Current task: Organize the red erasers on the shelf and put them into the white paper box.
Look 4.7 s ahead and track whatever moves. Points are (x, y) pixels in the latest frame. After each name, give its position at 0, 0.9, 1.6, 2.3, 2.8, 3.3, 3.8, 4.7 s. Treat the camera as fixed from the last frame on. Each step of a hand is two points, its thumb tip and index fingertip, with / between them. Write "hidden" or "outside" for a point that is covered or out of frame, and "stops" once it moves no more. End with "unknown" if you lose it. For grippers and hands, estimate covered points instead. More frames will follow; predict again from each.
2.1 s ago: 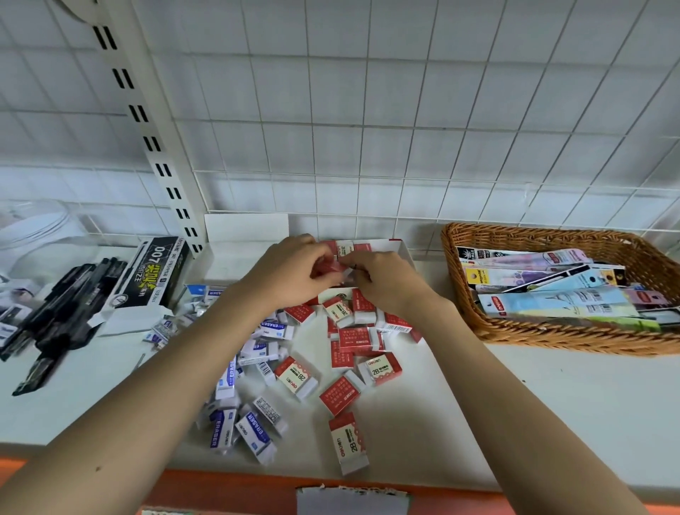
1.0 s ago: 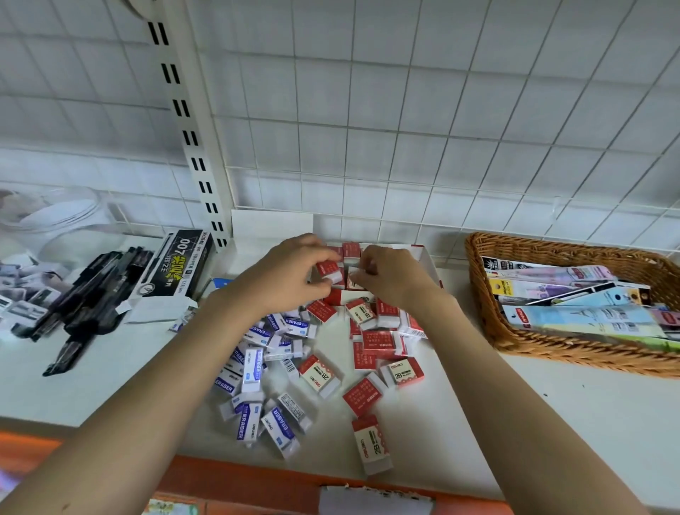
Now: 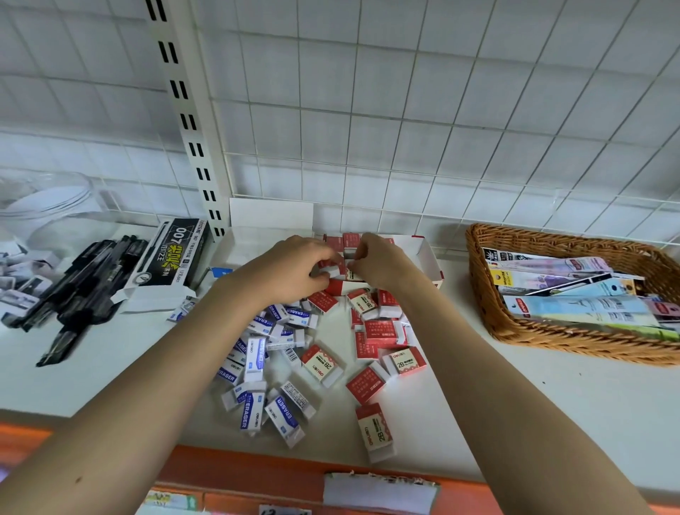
red and white eraser: (330, 270) (330, 270) (365, 258) (379, 246) (387, 252) hidden hidden hidden
left hand: (328, 276)/(343, 262) (330, 274)/(345, 257) (367, 272)/(377, 253) (382, 250)/(390, 229) (384, 255)/(389, 243) (363, 243)/(352, 248) (350, 258)/(346, 256) (332, 308)/(339, 292)
right hand: (354, 263)/(356, 258) (360, 261)/(359, 262) (420, 252)/(414, 253) (425, 258)/(414, 253) (410, 244)/(413, 248) (396, 252)/(384, 249) (401, 260)/(394, 242) (441, 322)/(428, 298)

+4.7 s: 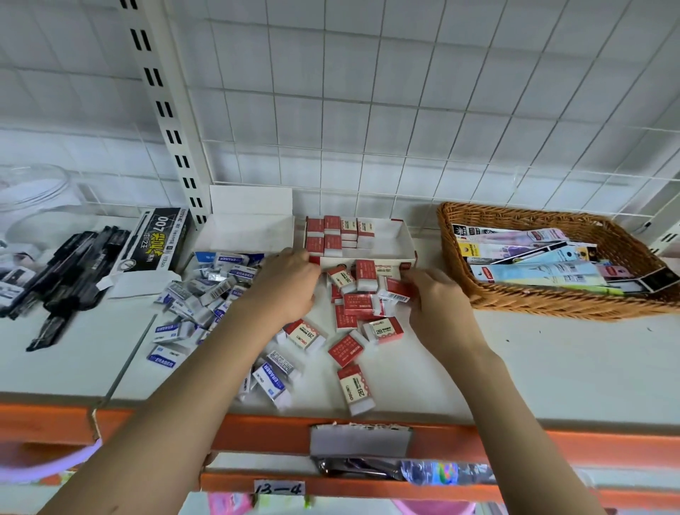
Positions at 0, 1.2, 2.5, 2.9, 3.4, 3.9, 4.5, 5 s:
red and white eraser: (304, 336) (304, 336) (315, 332) (326, 274) (341, 236) (333, 243) stops
red and white eraser: (382, 330) (382, 330) (386, 329) (407, 281) hidden hidden hidden hidden
red and white eraser: (395, 290) (407, 298) (403, 332) (425, 285) hidden hidden hidden hidden
left hand: (314, 285)/(320, 271) (347, 288)/(363, 266) (314, 351)/(334, 321) (342, 290)/(357, 251) (353, 240)/(354, 212) (346, 245)/(345, 220) stops
right hand: (415, 292)/(403, 272) (399, 298)/(387, 268) (379, 340)/(378, 314) (396, 293)/(412, 291) (388, 224)/(397, 224) (380, 215)/(394, 226) (386, 222)/(389, 228) (396, 234)/(384, 237)

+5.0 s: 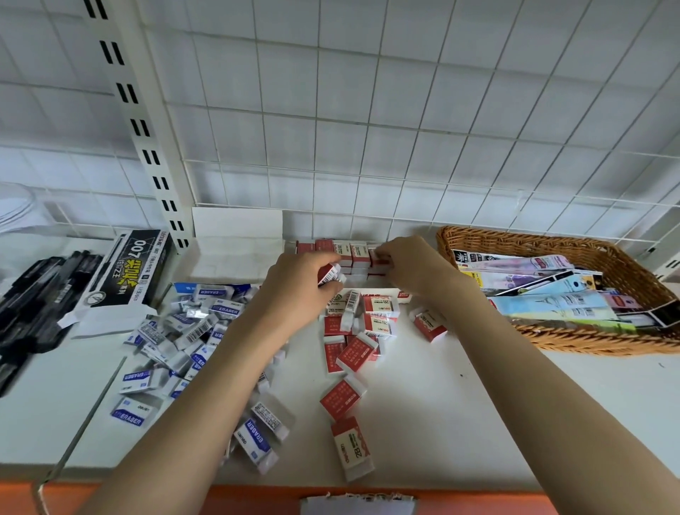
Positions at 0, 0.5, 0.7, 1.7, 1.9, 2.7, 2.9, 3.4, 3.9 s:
red and white eraser: (330, 274) (331, 277) (330, 276) hidden hidden (333, 247) (315, 257) (315, 255) hidden
left hand: (344, 280)/(341, 247) (342, 282)/(341, 251) (342, 281)/(341, 251) (356, 263)/(353, 260) (353, 272)/(350, 259) (346, 262)/(328, 243) (326, 272)/(307, 254) (332, 269)/(306, 261) (347, 267)/(345, 257)
right hand: (394, 261)/(381, 263) (391, 264)/(383, 246) (393, 260)/(387, 250) (406, 274)/(391, 271) (405, 276)/(391, 271) (398, 279)/(381, 278) (384, 281)/(347, 275) (387, 278)/(358, 280) (400, 287)/(380, 279)

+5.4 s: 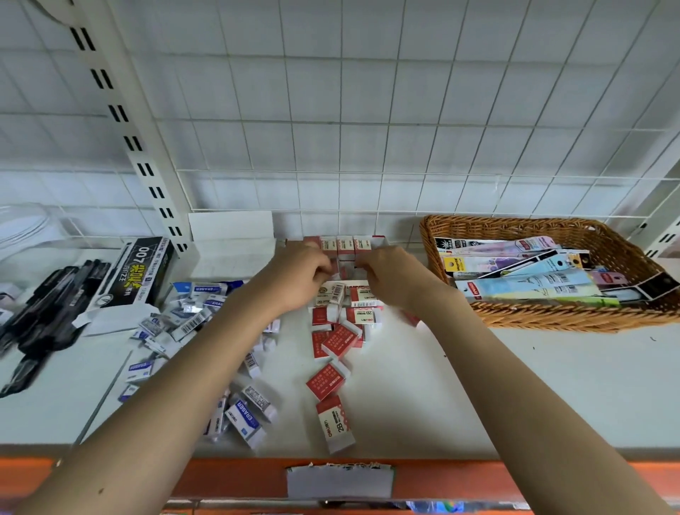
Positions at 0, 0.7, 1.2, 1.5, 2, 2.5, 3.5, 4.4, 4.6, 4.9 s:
red and white eraser: (327, 380) (327, 380) (327, 380) (327, 380) (327, 380) (327, 380) (339, 375) (349, 290) (322, 296) (328, 294)
red and white eraser: (409, 313) (409, 313) (409, 313) (409, 313) (409, 313) (409, 313) (402, 312) (396, 320) stops
left hand: (327, 270)/(333, 271) (309, 282)/(324, 272) (287, 288)/(299, 278) (283, 287)/(293, 281) (307, 326)/(312, 319) (369, 420)/(326, 376) (349, 377)/(357, 347) (353, 296)/(353, 270) (320, 303)/(320, 277) (332, 293)/(321, 280)
right hand: (370, 269)/(360, 273) (338, 268)/(348, 269) (331, 262)/(341, 260) (339, 261)/(340, 263) (370, 279)/(358, 279) (397, 341)/(384, 336) (407, 326)/(398, 297) (386, 321)/(390, 308) (385, 322)/(389, 307) (391, 320)/(393, 307)

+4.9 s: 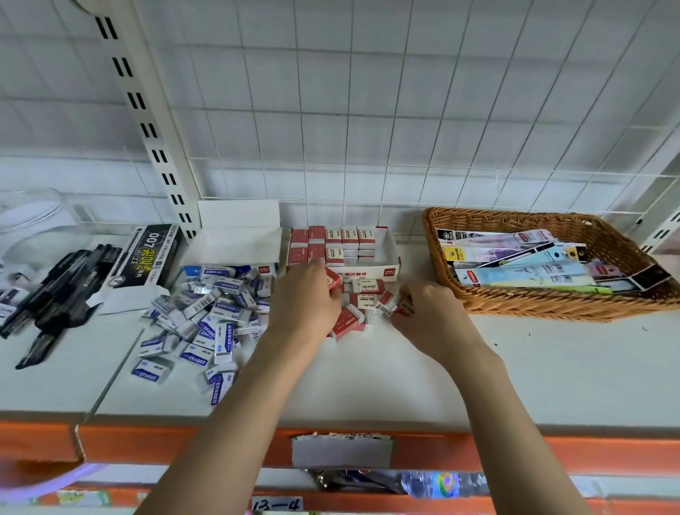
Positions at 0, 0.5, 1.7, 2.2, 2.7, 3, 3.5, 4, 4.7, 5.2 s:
red and white eraser: (333, 280) (326, 284) (325, 290) (351, 240) (350, 240) (348, 240) (347, 239) (346, 240) (343, 241) hidden
red and white eraser: (401, 305) (377, 294) (397, 245) (387, 247) hidden hidden hidden hidden hidden hidden
left hand: (337, 278)/(326, 266) (325, 293)/(315, 281) (330, 287)/(322, 273) (352, 241)/(340, 235) (348, 239)/(341, 235) (347, 239)/(341, 235) (350, 241)/(341, 233) (350, 241)/(341, 233) (355, 244)/(340, 242) (361, 256)/(358, 248)
right hand: (393, 306)/(396, 293) (372, 301)/(368, 289) (379, 247)/(390, 237) (376, 245)/(390, 236) (380, 226)/(395, 236) (365, 230)/(391, 240) (370, 233)/(385, 226) (392, 240)/(385, 239) (383, 261)/(379, 242) (385, 247)/(395, 246)

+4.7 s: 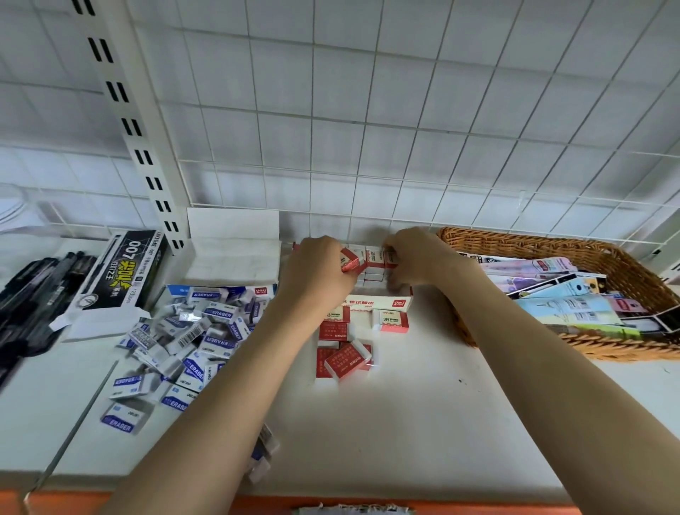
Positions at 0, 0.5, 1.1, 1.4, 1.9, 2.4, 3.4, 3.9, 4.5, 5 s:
red and white eraser: (346, 359) (346, 359) (346, 359) (346, 359) (346, 359) (346, 359) (346, 359) (346, 359) (312, 345) hidden
red and white eraser: (324, 363) (324, 363) (324, 363) (324, 363) (324, 363) (324, 363) (324, 363) (324, 363) (324, 363) (339, 350)
red and white eraser: (391, 320) (391, 320) (391, 320) (391, 320) (391, 320) (391, 320) (391, 320) (395, 343) (401, 343) (406, 358)
red and white eraser: hidden hidden hidden hidden hidden hidden hidden hidden (355, 361) (384, 365)
left hand: (364, 267)/(346, 263) (370, 280)/(366, 270) (392, 272)/(361, 256) (390, 261)/(352, 284) (379, 287)/(367, 302) (377, 279)/(363, 294) (324, 293)/(337, 283) (343, 338)/(337, 322) (325, 350)/(316, 328) (351, 349)/(326, 343)
right hand: (391, 284)/(388, 262) (396, 270)/(406, 268) (429, 283)/(413, 274) (424, 310)/(406, 295) (428, 330)/(399, 296) (426, 332)/(399, 298) (407, 334)/(392, 318) (398, 348)/(387, 335) (401, 356)/(388, 325) (386, 369)/(386, 340)

